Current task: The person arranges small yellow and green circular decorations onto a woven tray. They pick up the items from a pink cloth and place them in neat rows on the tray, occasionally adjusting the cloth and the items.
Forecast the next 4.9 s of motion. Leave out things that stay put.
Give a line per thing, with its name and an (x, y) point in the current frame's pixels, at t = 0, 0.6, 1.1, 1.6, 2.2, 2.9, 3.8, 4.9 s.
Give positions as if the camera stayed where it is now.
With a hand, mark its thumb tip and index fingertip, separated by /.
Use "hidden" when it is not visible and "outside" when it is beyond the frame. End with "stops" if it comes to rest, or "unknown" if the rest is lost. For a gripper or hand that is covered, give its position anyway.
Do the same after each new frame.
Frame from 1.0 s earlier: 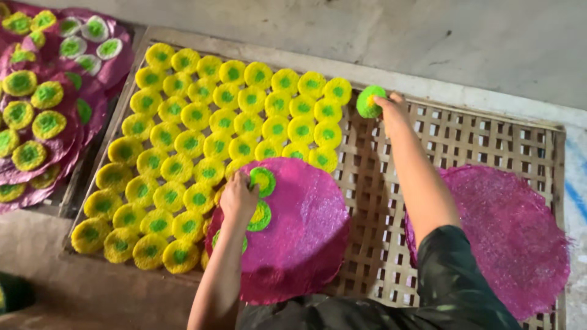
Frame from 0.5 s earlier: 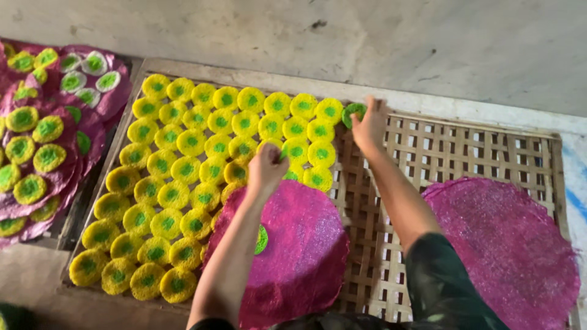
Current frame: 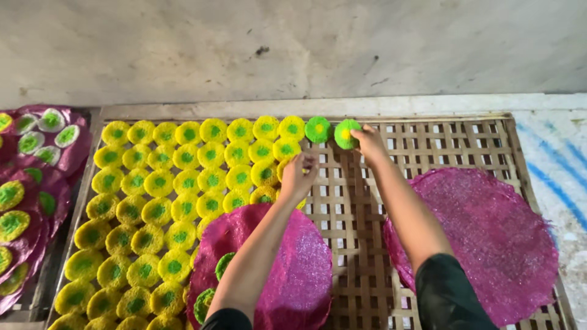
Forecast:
green disc with yellow center: (227, 267) (232, 270) (284, 266) (314, 156) (318, 154) stops
green disc with yellow center: (206, 305) (206, 305) (206, 305) (214, 305) (219, 297) (174, 314) (346, 150) (342, 157)
round pink cloth: (263, 273) (263, 273) (263, 273) (263, 273) (271, 273) (263, 281) (276, 279) (394, 217)
left hand: (316, 166)/(313, 159) (230, 277)/(224, 252) (264, 281)/(246, 272) (236, 294)/(223, 285) (232, 296)/(216, 278) (181, 302)/(175, 296) (303, 275)/(298, 254) (294, 278)/(290, 262)
right hand: (352, 132)/(352, 130) (323, 150)/(329, 139) (285, 251)/(279, 244) (318, 151)/(321, 136) (301, 212)/(308, 198) (306, 234)/(310, 220) (347, 149)/(353, 133) (468, 210)/(476, 204)

